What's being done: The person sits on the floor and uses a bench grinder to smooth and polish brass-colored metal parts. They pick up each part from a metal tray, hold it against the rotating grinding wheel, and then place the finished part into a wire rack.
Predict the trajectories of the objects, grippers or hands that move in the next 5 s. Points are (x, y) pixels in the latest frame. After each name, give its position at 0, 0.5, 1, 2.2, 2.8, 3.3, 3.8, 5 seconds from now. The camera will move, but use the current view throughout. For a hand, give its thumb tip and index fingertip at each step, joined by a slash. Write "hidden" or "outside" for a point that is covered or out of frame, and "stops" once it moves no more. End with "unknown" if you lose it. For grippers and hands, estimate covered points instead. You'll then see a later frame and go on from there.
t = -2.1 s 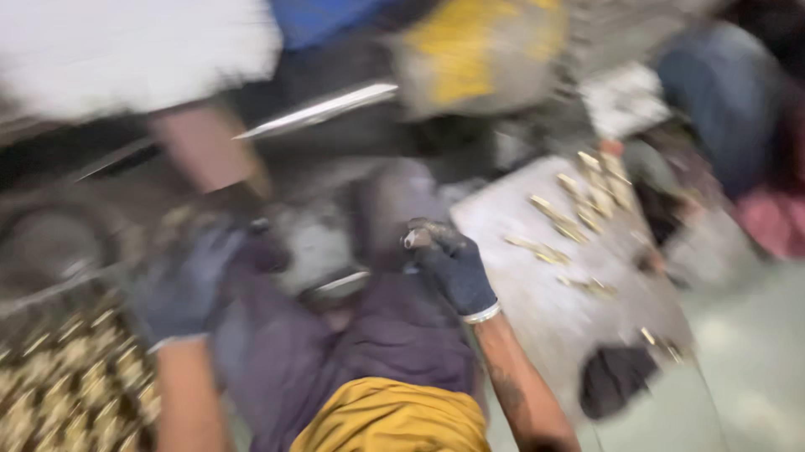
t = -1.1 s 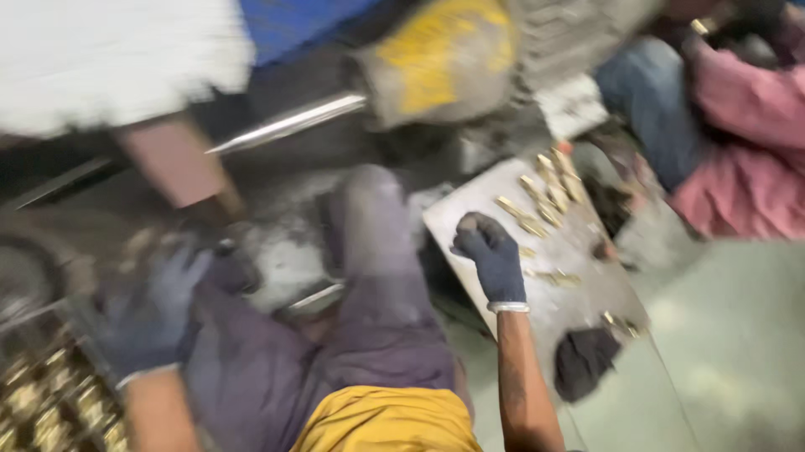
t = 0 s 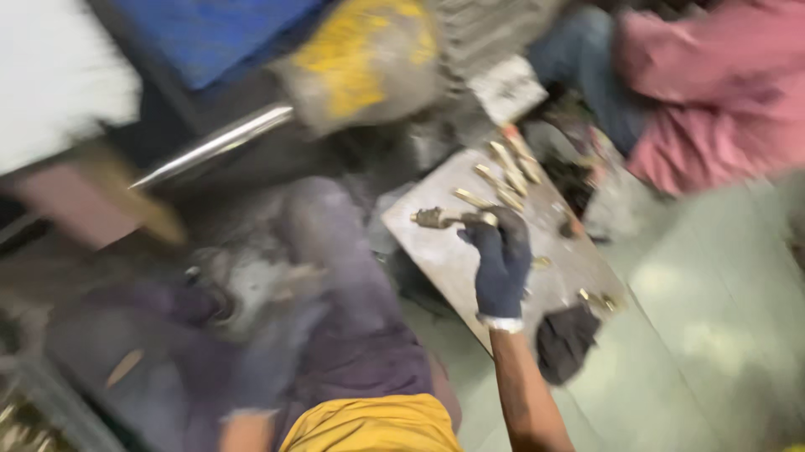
brass handle part: (463, 218) (251, 327) (216, 284) (234, 266) (232, 321) (252, 326) (220, 294) (231, 264)
left hand: (301, 303)/(309, 275) (153, 308)/(199, 286) (135, 268)/(193, 268) (183, 252)/(217, 247) (150, 305)/(188, 294) (151, 317)/(183, 299) (152, 278)/(202, 274) (171, 254)/(225, 258)
right hand: (483, 227)/(481, 217) (236, 367)/(213, 354) (177, 311)/(155, 307) (196, 268)/(181, 277) (208, 359)/(188, 353) (236, 402)/(242, 326) (175, 340)/(160, 346) (186, 274)/(184, 280)

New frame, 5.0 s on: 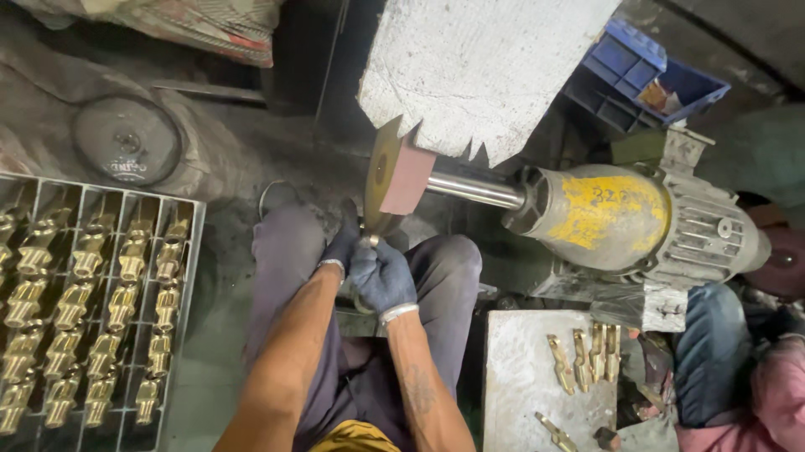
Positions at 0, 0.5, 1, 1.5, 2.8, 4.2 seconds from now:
brass handle part: (371, 239) (378, 307) (421, 340) (389, 256) (390, 252) (399, 261)
left hand: (349, 201)/(377, 235) (336, 276)/(348, 255) (353, 343)/(365, 309) (342, 260)/(347, 242) (347, 245)/(353, 243) (359, 263)/(363, 253)
right hand: (374, 240)/(374, 245) (411, 351)/(384, 326) (467, 366)/(476, 341) (423, 270)/(428, 251) (427, 262)/(421, 263) (441, 273)/(436, 280)

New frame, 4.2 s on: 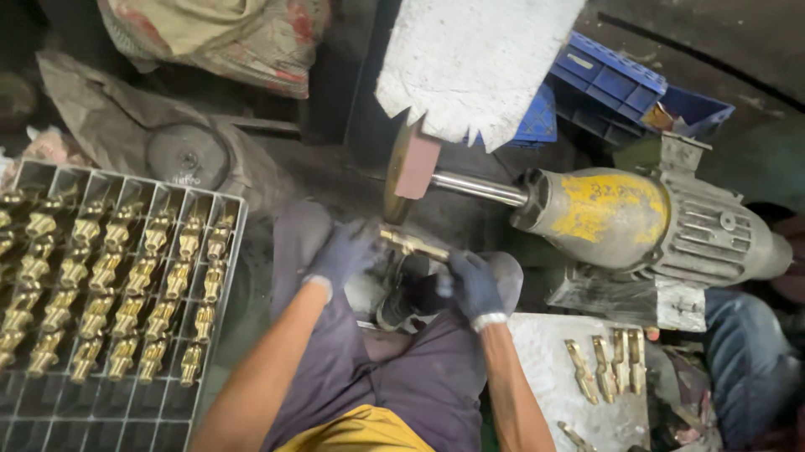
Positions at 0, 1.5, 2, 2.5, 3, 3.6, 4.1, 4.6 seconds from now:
brass handle part: (414, 244) (476, 311) (395, 226) (399, 224) (421, 258) (424, 237) (424, 231) (421, 232)
left hand: (378, 247)/(382, 238) (435, 304)/(460, 282) (368, 206)/(373, 195) (377, 189)/(380, 192) (369, 252)/(380, 243) (384, 233)/(388, 226) (384, 226)/(388, 229) (383, 226)/(386, 232)
right hand: (452, 253)/(449, 261) (517, 344)/(527, 317) (413, 257)/(412, 246) (409, 257)/(404, 265) (462, 274)/(462, 259) (458, 242)/(451, 238) (457, 232)/(452, 243) (454, 233)/(450, 243)

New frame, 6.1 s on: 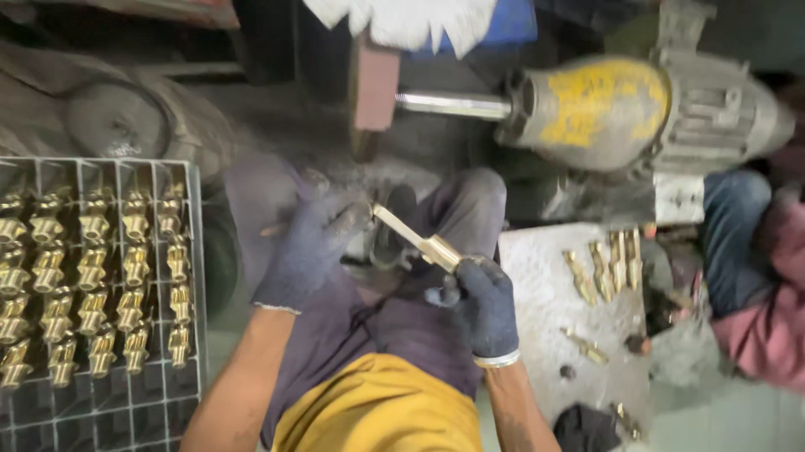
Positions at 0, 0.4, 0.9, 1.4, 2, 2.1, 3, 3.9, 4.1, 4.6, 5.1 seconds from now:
brass handle part: (419, 240) (440, 263) (421, 253) (368, 177) (361, 204) (362, 198) (343, 199) (335, 177) (331, 174) (359, 183) (357, 163)
left hand: (355, 215)/(366, 207) (387, 245)/(393, 222) (421, 258)/(430, 228) (364, 190)/(365, 177) (347, 196)/(357, 189) (342, 193)/(353, 185) (293, 218)/(309, 211) (295, 194)/(304, 188) (296, 191)/(304, 178) (337, 184)/(343, 176) (343, 135)/(345, 133)
right hand: (465, 263)/(456, 266) (479, 297)/(470, 286) (384, 293)/(402, 287) (355, 192)/(353, 185) (353, 232)/(350, 234) (358, 218)/(355, 226) (394, 216)/(393, 202) (375, 177)/(376, 189) (370, 177)/(373, 187) (365, 203)/(363, 184) (358, 204)/(353, 208)

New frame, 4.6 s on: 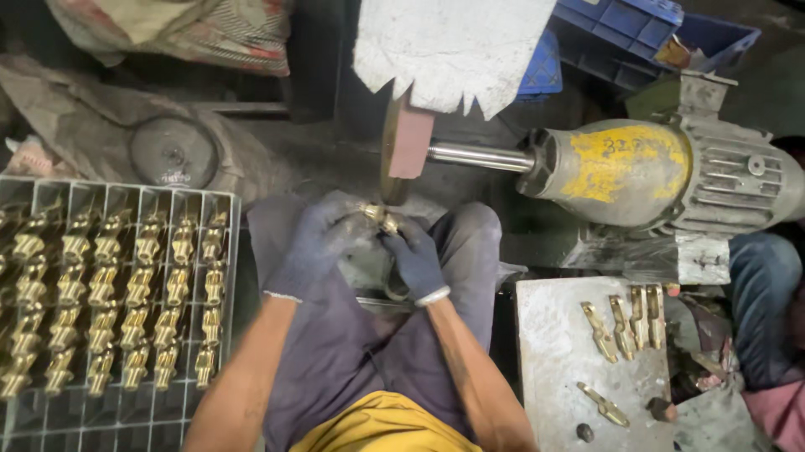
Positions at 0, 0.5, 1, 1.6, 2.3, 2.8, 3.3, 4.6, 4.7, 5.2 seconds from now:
brass handle part: (382, 220) (381, 199) (389, 239) (402, 277) (390, 229) (388, 234) (389, 235) (412, 259) (407, 243) (397, 216)
left hand: (362, 221)/(368, 214) (370, 174)/(372, 171) (359, 217)/(375, 207) (381, 241)/(407, 242) (382, 221)/(391, 219) (380, 216)/(392, 217) (374, 213)/(387, 214) (356, 287)/(368, 274) (354, 278)/(370, 265) (370, 245)/(372, 227)
right hand: (387, 238)/(385, 220) (379, 237)/(374, 241) (394, 282)/(401, 276) (388, 340)/(379, 334) (392, 233)/(386, 235) (389, 247)/(380, 246) (393, 240)/(387, 240) (455, 270)/(450, 257) (449, 251)/(443, 241) (435, 216)/(432, 222)

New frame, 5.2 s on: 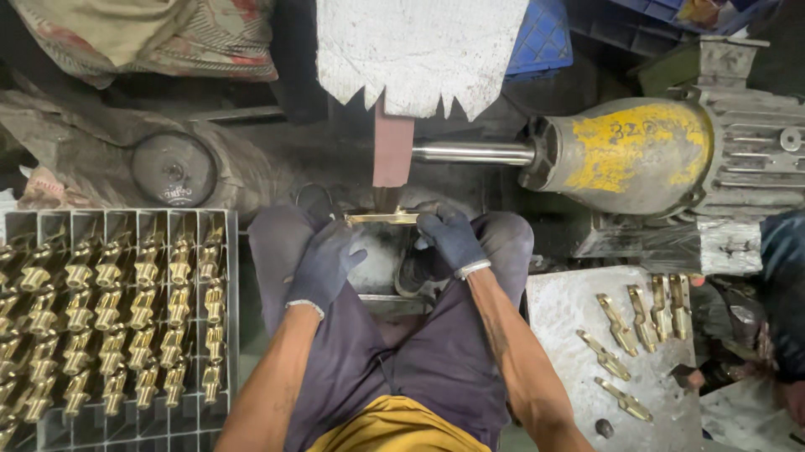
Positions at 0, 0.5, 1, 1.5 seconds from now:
brass handle part: (382, 218) (393, 240) (434, 285) (393, 272)
left hand: (356, 250)/(358, 231) (355, 267)/(369, 257) (421, 345)/(433, 330) (337, 278)/(345, 270)
right hand: (421, 217)/(419, 223) (437, 265)/(443, 256) (475, 338)/(484, 304) (487, 287)/(459, 235)

